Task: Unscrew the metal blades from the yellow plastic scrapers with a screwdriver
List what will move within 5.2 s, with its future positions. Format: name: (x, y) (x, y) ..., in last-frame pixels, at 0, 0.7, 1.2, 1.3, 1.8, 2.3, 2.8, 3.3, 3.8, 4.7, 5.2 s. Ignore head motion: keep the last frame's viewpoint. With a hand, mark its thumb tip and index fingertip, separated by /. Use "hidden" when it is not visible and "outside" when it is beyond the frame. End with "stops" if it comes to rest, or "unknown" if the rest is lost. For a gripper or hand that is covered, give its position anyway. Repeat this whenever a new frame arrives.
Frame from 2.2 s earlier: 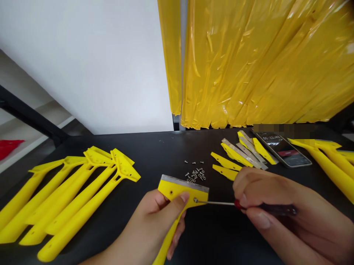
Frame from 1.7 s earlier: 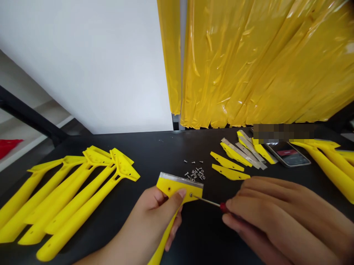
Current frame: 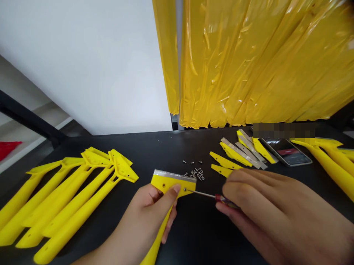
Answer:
yellow plastic scraper with metal blade: (165, 217) (165, 218) (163, 219) (163, 218) (166, 220) (165, 205) (164, 203) (164, 207) (174, 233) (189, 258) (190, 260)
small metal screw: (185, 190) (186, 190) (184, 188) (184, 188) (187, 191) (185, 173) (187, 172) (189, 175) (211, 205) (232, 245) (233, 250)
left hand: (184, 183)/(176, 212) (183, 185)/(174, 215) (185, 183)/(173, 215) (184, 182)/(174, 212) (186, 186)/(176, 215) (168, 172)/(177, 174) (169, 170)/(175, 175) (171, 171)/(177, 174) (194, 197)/(195, 208) (208, 230)/(199, 199) (206, 232)/(201, 198)
right hand: (223, 204)/(233, 213) (219, 210)/(232, 212) (223, 199)/(219, 196) (227, 199)/(221, 204) (225, 211)/(221, 209) unknown

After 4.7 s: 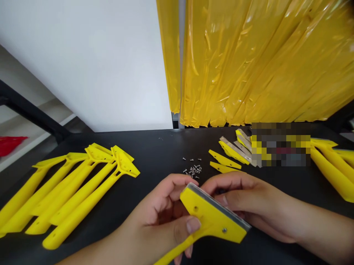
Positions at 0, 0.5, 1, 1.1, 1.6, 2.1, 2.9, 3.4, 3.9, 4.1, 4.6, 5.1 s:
yellow plastic scraper with metal blade: (185, 241) (186, 242) (182, 235) (183, 238) (171, 219) (158, 189) (158, 191) (158, 190) (159, 191) (161, 197) (176, 222) (176, 226)
small metal screw: (225, 230) (225, 235) (219, 223) (221, 227) (207, 195) (179, 158) (180, 160) (180, 161) (181, 162) (188, 173) (209, 216) (213, 225)
small metal screw: hidden hidden hidden hidden hidden (195, 176) (195, 176) (195, 177) (197, 177) (195, 189) (190, 199) (190, 197)
left hand: (204, 217)/(196, 192) (201, 219)/(198, 191) (194, 207)/(194, 194) (195, 211)/(193, 196) (187, 185)/(185, 189) (165, 160)/(162, 164) (166, 160)/(162, 164) (167, 161)/(163, 164) (166, 162)/(164, 166) (175, 166)/(174, 176) (193, 197)/(196, 201) (193, 204)/(196, 205)
right hand: (211, 202)/(196, 202) (213, 196)/(199, 203) (213, 191)/(194, 197) (214, 191)/(197, 199) (212, 179)/(200, 181) (218, 179)/(208, 173) (215, 180)/(209, 176) (217, 181)/(211, 177) (220, 181)/(212, 177) (227, 173)/(223, 172) (229, 150)/(222, 164) (225, 151)/(219, 161)

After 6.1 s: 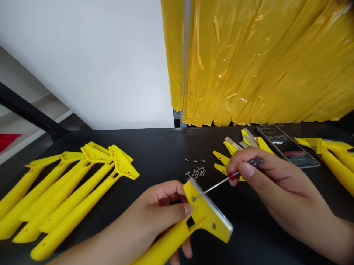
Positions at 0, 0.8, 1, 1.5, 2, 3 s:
yellow plastic scraper with metal blade: (178, 234) (170, 215) (168, 215) (167, 216) stops
screwdriver with dark red handle: (231, 177) (227, 197) (224, 196) (224, 194) (221, 195) (220, 189)
small metal screw: (194, 199) (179, 180) (178, 178) (178, 178) (177, 177) (174, 176)
left hand: (197, 204)/(196, 207) (186, 185)/(176, 187) (185, 185)/(175, 186) (184, 185)/(174, 187) (182, 183)/(174, 186) (178, 181)/(174, 185)
right hand: (238, 167)/(233, 176) (230, 204)/(229, 205) (231, 204)/(226, 203) (228, 205)/(223, 202) (227, 202)/(224, 204) (223, 198)/(220, 184)

